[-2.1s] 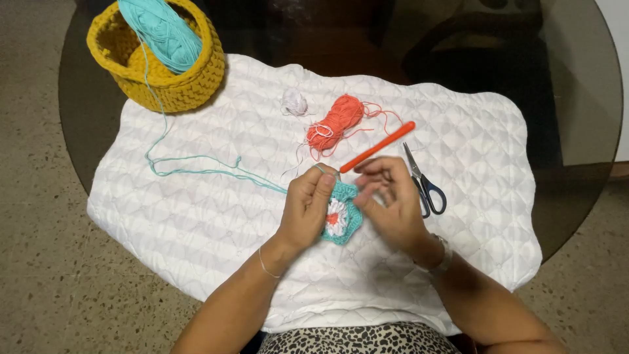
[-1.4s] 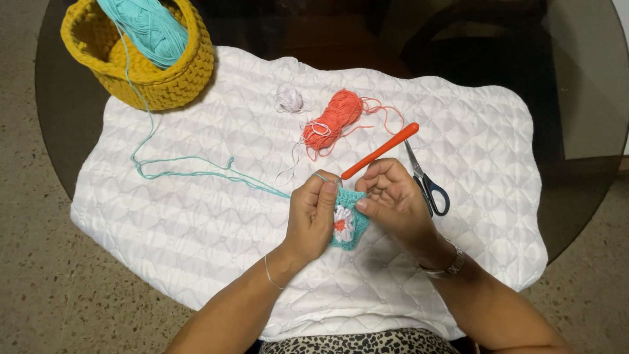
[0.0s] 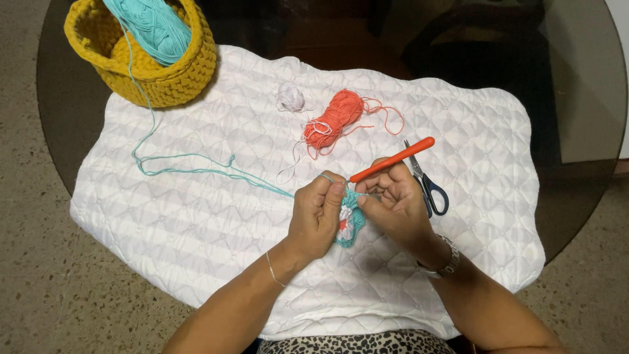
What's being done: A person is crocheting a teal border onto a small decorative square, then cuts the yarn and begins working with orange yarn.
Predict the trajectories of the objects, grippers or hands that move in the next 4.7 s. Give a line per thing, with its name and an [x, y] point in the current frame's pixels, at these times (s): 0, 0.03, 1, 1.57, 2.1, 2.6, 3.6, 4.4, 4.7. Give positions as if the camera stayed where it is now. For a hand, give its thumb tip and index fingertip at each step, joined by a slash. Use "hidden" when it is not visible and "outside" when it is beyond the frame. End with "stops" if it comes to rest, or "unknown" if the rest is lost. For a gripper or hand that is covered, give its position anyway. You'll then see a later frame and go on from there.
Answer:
teal crochet square with daisy: [349, 218] [349, 218] [350, 222] [338, 207] [346, 208] [342, 211] stops
orange crochet hook: [387, 162] [387, 162] [395, 174] [380, 162] [374, 180] [375, 189] stops
left hand: [337, 181]/[346, 200] [337, 181]/[346, 200] [341, 182]/[348, 203] [330, 175]/[332, 199] [352, 198]/[351, 150] [347, 193]/[347, 148] [348, 192]/[347, 150] [349, 193]/[353, 158] [347, 192]/[350, 157]
right hand: [360, 199]/[368, 173] [360, 199]/[368, 173] [358, 197]/[369, 177] [386, 176]/[456, 133] [365, 184]/[354, 185] [357, 190]/[354, 190] [352, 194]/[350, 193] stops

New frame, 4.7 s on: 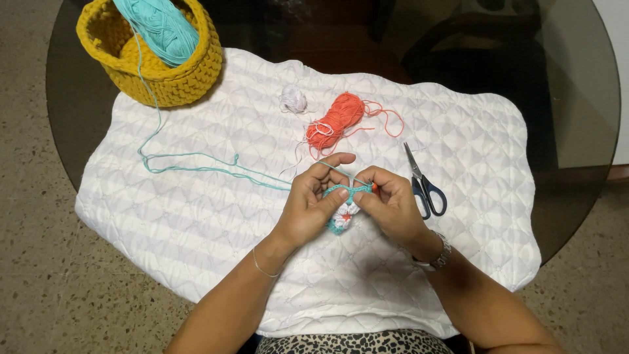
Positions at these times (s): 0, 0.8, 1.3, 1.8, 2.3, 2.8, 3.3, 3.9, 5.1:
right hand: [355, 195]/[353, 192] [358, 191]/[356, 192] [355, 194]/[354, 194] [358, 190]/[357, 192] [356, 191]/[354, 190] [357, 192]/[358, 193] [356, 193]/[356, 195] [356, 195]/[356, 195] [364, 197]/[359, 179]

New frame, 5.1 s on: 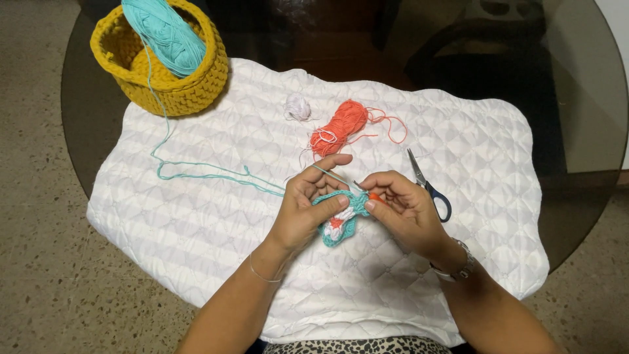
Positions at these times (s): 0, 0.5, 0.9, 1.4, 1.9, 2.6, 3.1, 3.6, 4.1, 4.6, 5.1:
teal crochet square with daisy: [341, 220] [347, 230] [351, 230] [346, 224] [341, 214] [331, 203] [340, 212] [330, 201] [332, 197] [332, 221] [324, 231]
orange crochet hook: [374, 197] [381, 204] [381, 201] [382, 200] [391, 192] [388, 196] [378, 201] [364, 197] [391, 191] [384, 201] [389, 193]
left hand: [351, 201]/[346, 157] [356, 206]/[356, 168] [357, 207]/[357, 167] [355, 203]/[353, 164] [345, 192]/[334, 152] [347, 194]/[341, 163] [348, 191]/[335, 151] [348, 193]/[315, 140] [344, 191]/[333, 146] [345, 197]/[343, 148] [347, 209]/[345, 163]
right hand: [366, 204]/[360, 186] [363, 205]/[362, 206] [366, 198]/[363, 207] [364, 200]/[361, 200] [376, 193]/[354, 190] [373, 196]/[351, 189] [364, 198]/[353, 184] [359, 198]/[358, 187] [384, 188]/[351, 185] [374, 197]/[351, 190] [375, 195]/[351, 194]

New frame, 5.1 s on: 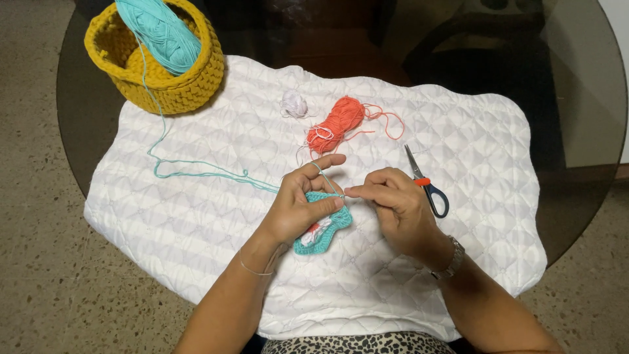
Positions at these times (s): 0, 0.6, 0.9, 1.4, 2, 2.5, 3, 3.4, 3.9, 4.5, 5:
teal crochet square with daisy: [320, 227] [314, 234] [330, 222] [331, 219] [332, 205] [324, 199] [326, 220] [329, 220] [335, 199] [335, 220] [331, 216]
orange crochet hook: [385, 189] [383, 193] [376, 198] [376, 201] [367, 197] [365, 216] [386, 183] [383, 198] [382, 205] [390, 184] [432, 141]
left hand: [343, 205]/[341, 159] [339, 212]/[350, 171] [346, 202]/[353, 162] [349, 197]/[344, 150] [344, 193]/[330, 141] [345, 190]/[332, 148] [341, 194]/[339, 151] [345, 198]/[351, 178] [346, 190]/[352, 188] [345, 189]/[350, 189] [340, 184]/[344, 184]
right hand: [371, 191]/[346, 191] [371, 196]/[343, 201] [361, 195]/[344, 188] [356, 195]/[344, 182] [354, 195]/[347, 186] [351, 197]/[351, 186] [376, 182]/[357, 184] [362, 196]/[355, 194] [369, 191]/[369, 183] [376, 181]/[374, 177] [426, 149]/[423, 134]

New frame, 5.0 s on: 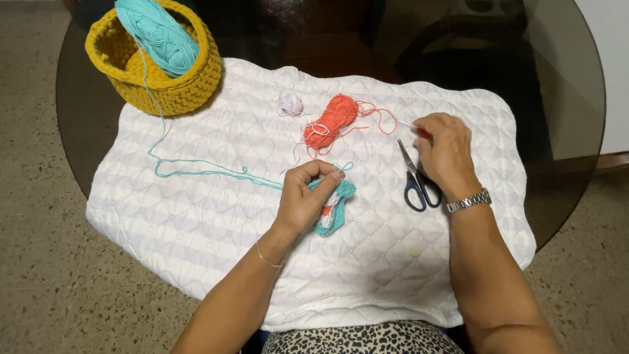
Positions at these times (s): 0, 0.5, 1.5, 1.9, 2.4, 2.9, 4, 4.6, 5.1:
teal crochet square with daisy: [331, 207] [323, 197] [316, 172] [318, 185] [334, 204] [355, 182] [343, 210] [335, 210] [336, 205]
orange crochet hook: [425, 133] [439, 132] stops
dark-handled scissors: [416, 179] [413, 171] [362, 182] [358, 179] [409, 169] stops
left hand: [339, 176]/[342, 176] [325, 164]/[327, 166] [323, 162]/[327, 166] [330, 170]/[335, 177] [338, 179]/[308, 128] [274, 143]/[266, 134] [341, 206]/[336, 175] [338, 230]/[325, 189] [343, 287]/[352, 220]
right hand: [419, 142]/[416, 128] [423, 194]/[414, 168] [393, 181]/[342, 176] [382, 188]/[341, 171] [417, 189]/[412, 168] [365, 161]/[358, 164] [353, 192]/[330, 184] [339, 218]/[324, 187] [358, 221]/[342, 187]

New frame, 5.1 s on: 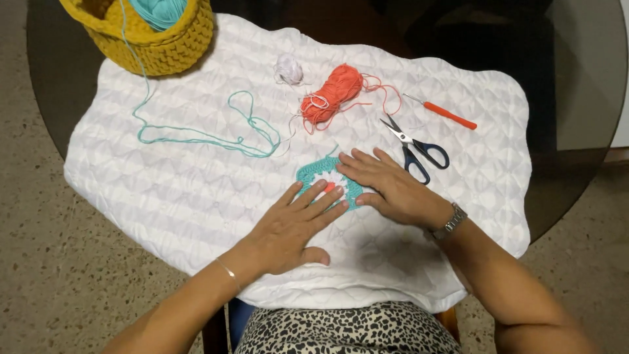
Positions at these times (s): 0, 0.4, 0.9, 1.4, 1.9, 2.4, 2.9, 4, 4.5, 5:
teal crochet square with daisy: [329, 185] [324, 186] [318, 185] [332, 188] [331, 180] [338, 163] [338, 167] [342, 169] [343, 168] [345, 149]
left hand: [330, 270]/[345, 202] [303, 201]/[303, 170] [292, 173]/[293, 158] [331, 216]/[329, 174] [310, 169]/[303, 168] [334, 183]/[324, 138] [316, 230]/[314, 178] [341, 129]/[342, 132] [342, 128]/[345, 126] [342, 133]/[340, 115]
right hand: [351, 203]/[337, 166] [337, 210]/[323, 170] [309, 213]/[292, 180] [334, 198]/[326, 171] [349, 162]/[353, 160] [349, 190]/[357, 144] [362, 207]/[358, 182] [346, 146]/[345, 145] [358, 148]/[352, 138] [357, 150]/[364, 115]

